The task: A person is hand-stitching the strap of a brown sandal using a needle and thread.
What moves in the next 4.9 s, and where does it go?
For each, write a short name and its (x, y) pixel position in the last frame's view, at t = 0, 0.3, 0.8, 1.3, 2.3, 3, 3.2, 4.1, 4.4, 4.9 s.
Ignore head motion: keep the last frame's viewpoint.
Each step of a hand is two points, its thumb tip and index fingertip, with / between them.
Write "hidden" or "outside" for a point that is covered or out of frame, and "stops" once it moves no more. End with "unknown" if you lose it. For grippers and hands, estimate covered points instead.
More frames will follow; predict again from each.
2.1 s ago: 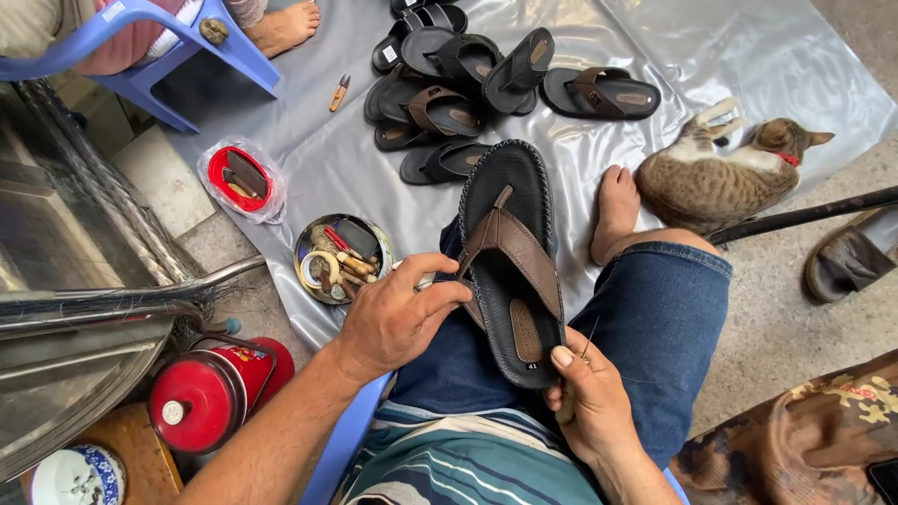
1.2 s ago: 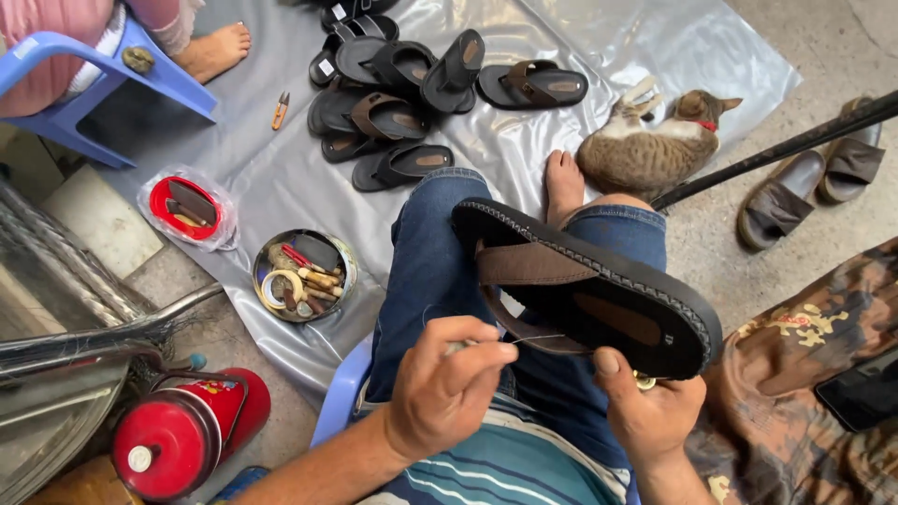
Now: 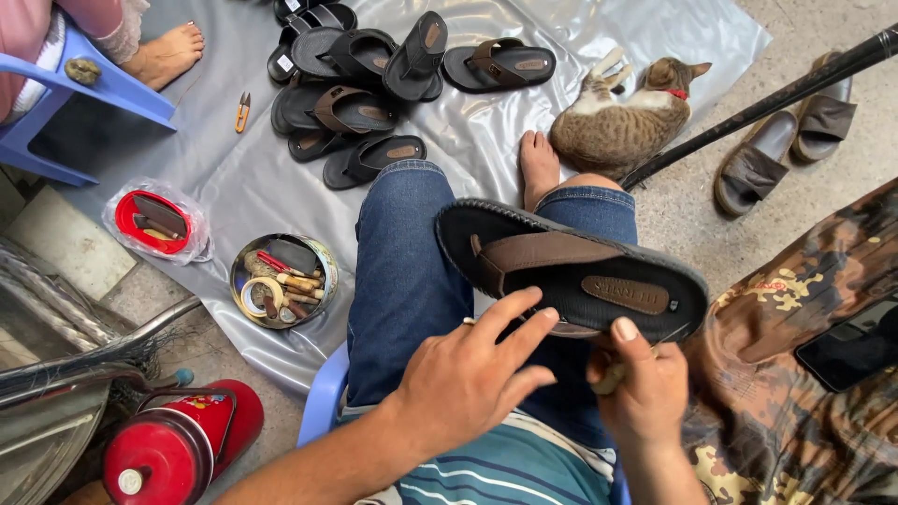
black sandal with brown strap: (570, 274) (547, 283) (501, 297) (506, 298) (508, 287) (507, 273) (507, 273) (509, 269) (512, 276) (512, 286)
wooden-handled stitching awl: (608, 376) (623, 340) (587, 341) (551, 314) hidden hidden hidden hidden hidden (547, 290)
thin sewing thread: (519, 331) (522, 327) (525, 321) hidden hidden (399, 342) (399, 342) (400, 339) (433, 324) (492, 296)
left hand: (552, 378)/(549, 313) (536, 341)/(530, 322) (467, 327)/(473, 314) (488, 328)/(500, 264) (516, 313)/(508, 300) (528, 323)/(531, 303) (528, 322)/(530, 302) (532, 316)/(535, 301) (529, 324)/(532, 304) (459, 305)/(465, 309)
right hand: (622, 324)/(605, 343) (581, 324)/(585, 286) (552, 343)/(549, 340) (574, 336)/(534, 303) (570, 309)/(537, 289) (566, 305)/(541, 285) (564, 301)/(542, 284) (550, 296)/(543, 282) (555, 300)/(544, 283) (558, 306)/(541, 285)

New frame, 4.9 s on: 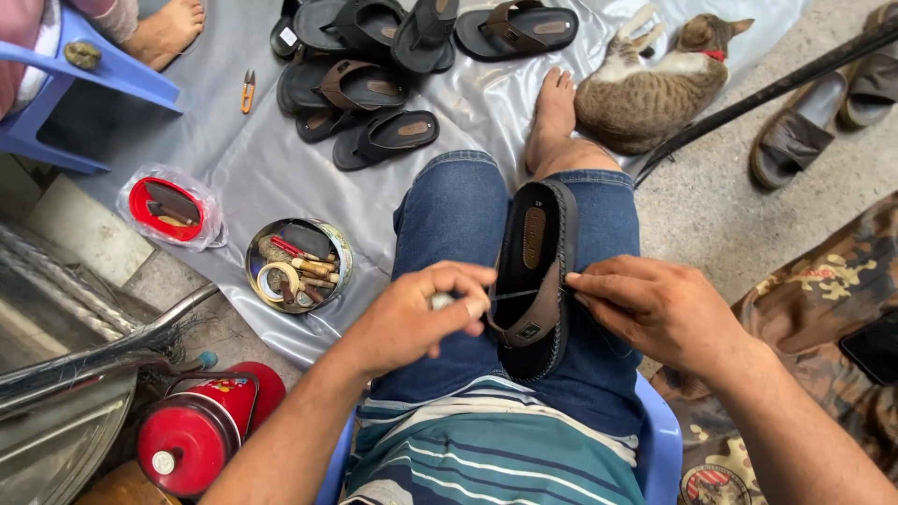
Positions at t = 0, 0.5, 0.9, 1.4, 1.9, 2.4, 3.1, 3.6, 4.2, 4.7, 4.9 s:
wooden-handled stitching awl: (574, 286) hidden hidden hidden (600, 332) (619, 313) (612, 302) (620, 302) (639, 285) (568, 286) hidden
thin sewing thread: (515, 295) (563, 283) (600, 275) (597, 295) (594, 316) (587, 330) (589, 310) (586, 303) (596, 297) (404, 267) (404, 267)
left hand: (480, 305)/(486, 308) (524, 300)/(534, 253) (518, 288)/(564, 262) (574, 323)/(579, 287) (543, 323)/(552, 312) (537, 323)/(543, 315) (505, 295)/(510, 309) (518, 292)/(539, 263) (481, 276)/(503, 268) (535, 297)/(547, 252) (539, 303)/(538, 267)
right hand: (586, 304)/(568, 281) (577, 301)/(569, 287) (671, 293)/(627, 254) (634, 327)/(592, 280) (562, 328)/(562, 323) (576, 320)/(575, 325) (573, 288)/(572, 283) (577, 288)/(574, 287) (603, 289)/(596, 251) (603, 309)/(563, 281) (597, 306)/(565, 289)

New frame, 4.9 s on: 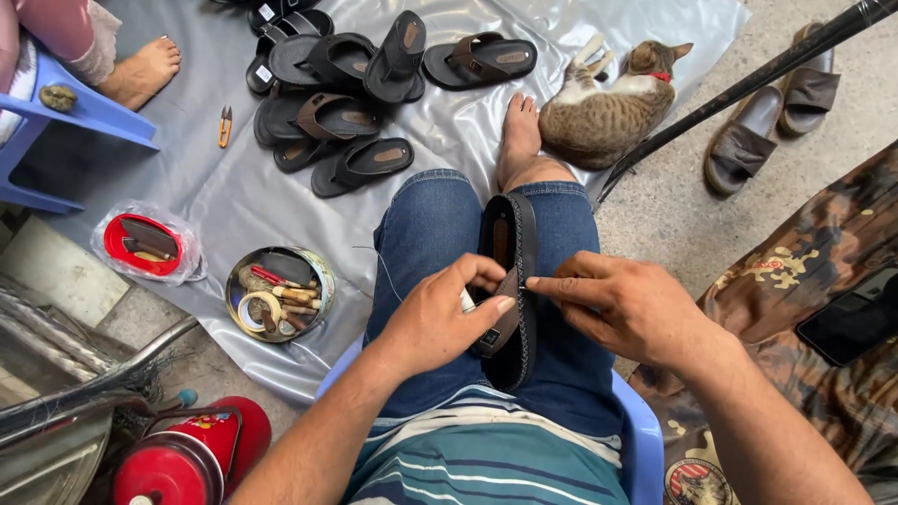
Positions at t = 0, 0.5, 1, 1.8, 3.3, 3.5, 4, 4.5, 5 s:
wooden-handled stitching awl: hidden hidden hidden hidden (565, 301) (551, 297) (751, 216) (574, 290) (581, 295)
thin sewing thread: (382, 267) hidden hidden (490, 283) hidden (521, 295) (543, 296) (474, 280) (534, 280)
left hand: (506, 305)/(504, 272) (497, 303)/(500, 295) (515, 311)/(516, 295) (476, 283)/(491, 271) (507, 307)/(516, 299) (506, 318)/(509, 309) (468, 297)/(477, 255) (363, 225)/(378, 260) (479, 295)/(502, 256)
right hand: (561, 305)/(530, 291) (558, 299)/(526, 288) (544, 299)/(536, 295) (536, 305)/(530, 288) (534, 297)/(568, 315) (530, 308)/(531, 286) (713, 190)/(749, 152) (539, 279)/(533, 280) (544, 285)/(539, 281)

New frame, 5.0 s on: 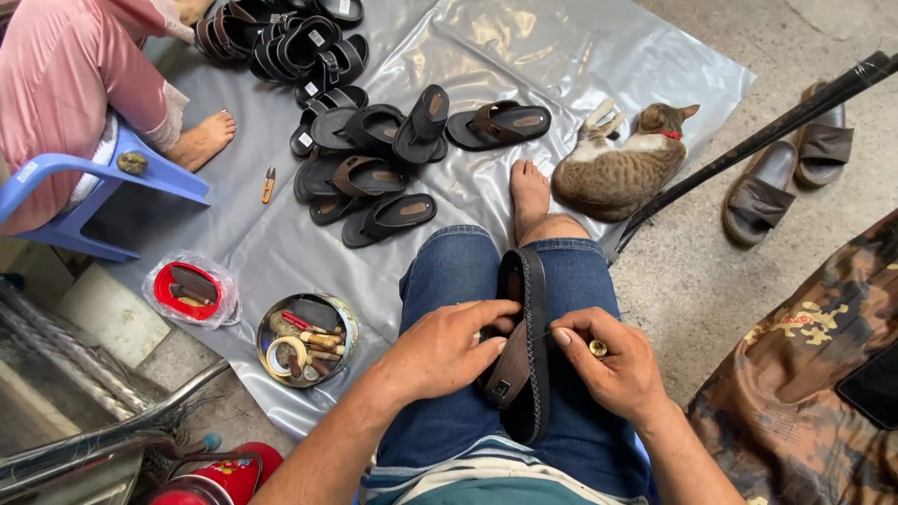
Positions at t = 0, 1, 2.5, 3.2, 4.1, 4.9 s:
black sandal with brown strap: (519, 345) (519, 344) (518, 321) (527, 322) (514, 336) (518, 336)
thin sewing thread: (544, 330) (594, 401) hidden hidden hidden (557, 352)
left hand: (497, 342)/(519, 305) (497, 346)/(498, 277) (554, 360)/(542, 360) (569, 364)/(561, 350) (493, 351)/(502, 349) (509, 336)/(546, 306)
right hand: (561, 334)/(556, 330) (651, 323)/(644, 270) (581, 346)/(553, 329) (577, 344)/(567, 331) (553, 345)/(550, 337) (595, 366)/(554, 328)

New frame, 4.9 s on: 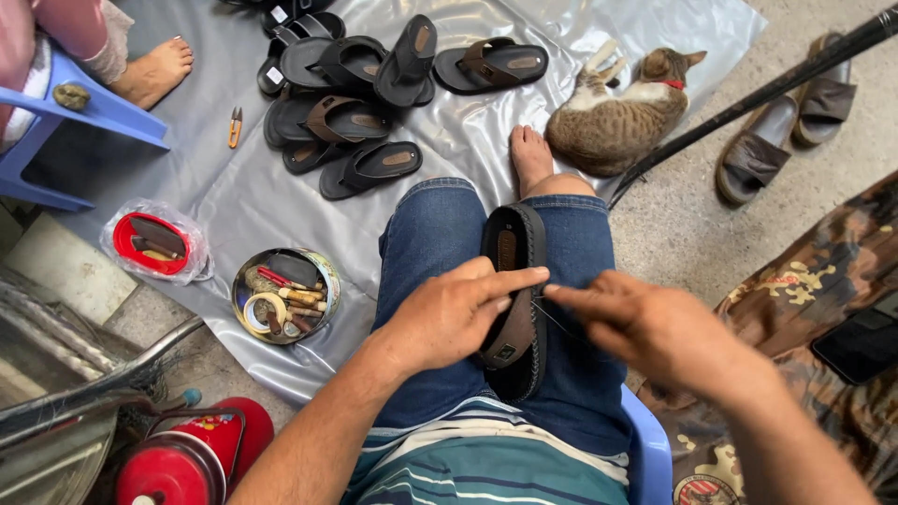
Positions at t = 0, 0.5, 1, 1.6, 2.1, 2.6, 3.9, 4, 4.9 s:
wooden-handled stitching awl: hidden hidden (599, 320) (598, 321) (572, 317) (584, 308) hidden hidden hidden
thin sewing thread: (551, 317) (567, 326) hidden hidden (544, 340) (506, 296) hidden hidden hidden
left hand: (504, 302)/(544, 270) (556, 340)/(558, 288) (532, 311)/(539, 299) (523, 339)/(529, 330) (494, 324)/(503, 300) (369, 256)/(408, 287) (520, 345)/(522, 270) (519, 335)/(518, 278) (529, 327)/(531, 311)
right hand: (590, 332)/(549, 292) (613, 326)/(574, 284) (560, 313)/(551, 308) (550, 323)/(559, 338) (557, 324)/(555, 306) (550, 306)/(556, 310) (574, 333)/(535, 309) (578, 326)/(538, 303) (558, 320)/(548, 314)

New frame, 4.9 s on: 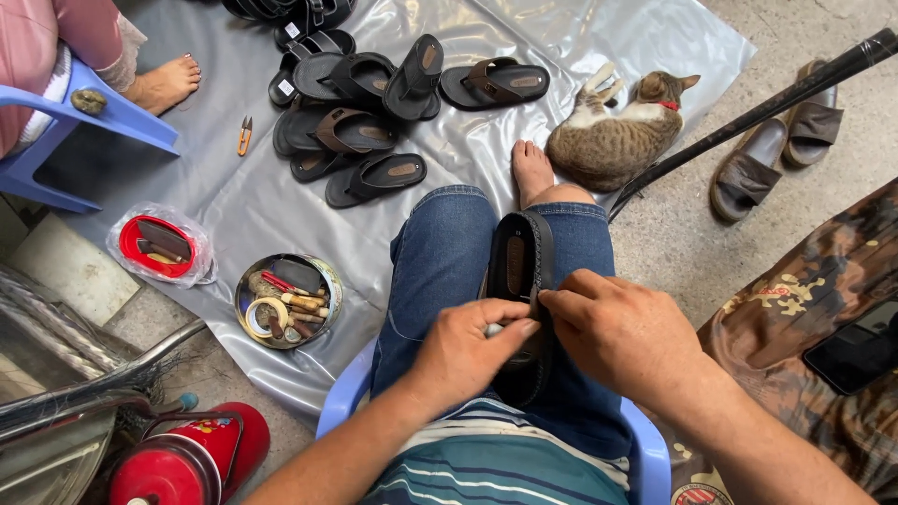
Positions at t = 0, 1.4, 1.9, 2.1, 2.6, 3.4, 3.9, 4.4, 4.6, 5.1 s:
wooden-handled stitching awl: hidden hidden (601, 321) (573, 309) (673, 302) (639, 305) (625, 304) (598, 290) (585, 284) (544, 294)
thin sewing thread: hidden (576, 310) (549, 307) (542, 302) (560, 312) (570, 289) (568, 285) (562, 306) (567, 306) hidden
left hand: (533, 323)/(535, 308) (537, 322)/(557, 286) (523, 308)/(535, 298) (522, 317)/(533, 312) (498, 306)/(510, 285) (507, 304)/(525, 269) (506, 289)/(532, 265) (430, 278)/(434, 256) (522, 331)/(521, 278) (520, 315)/(518, 311)
right hand: (560, 317)/(551, 310) (620, 320)/(584, 277) (559, 313)/(556, 332) (552, 312)/(557, 303) (679, 242)/(660, 249) (657, 245)/(638, 252) (636, 243)/(625, 257) (705, 296)/(700, 277) (610, 321)/(582, 279) (583, 312)/(545, 291)

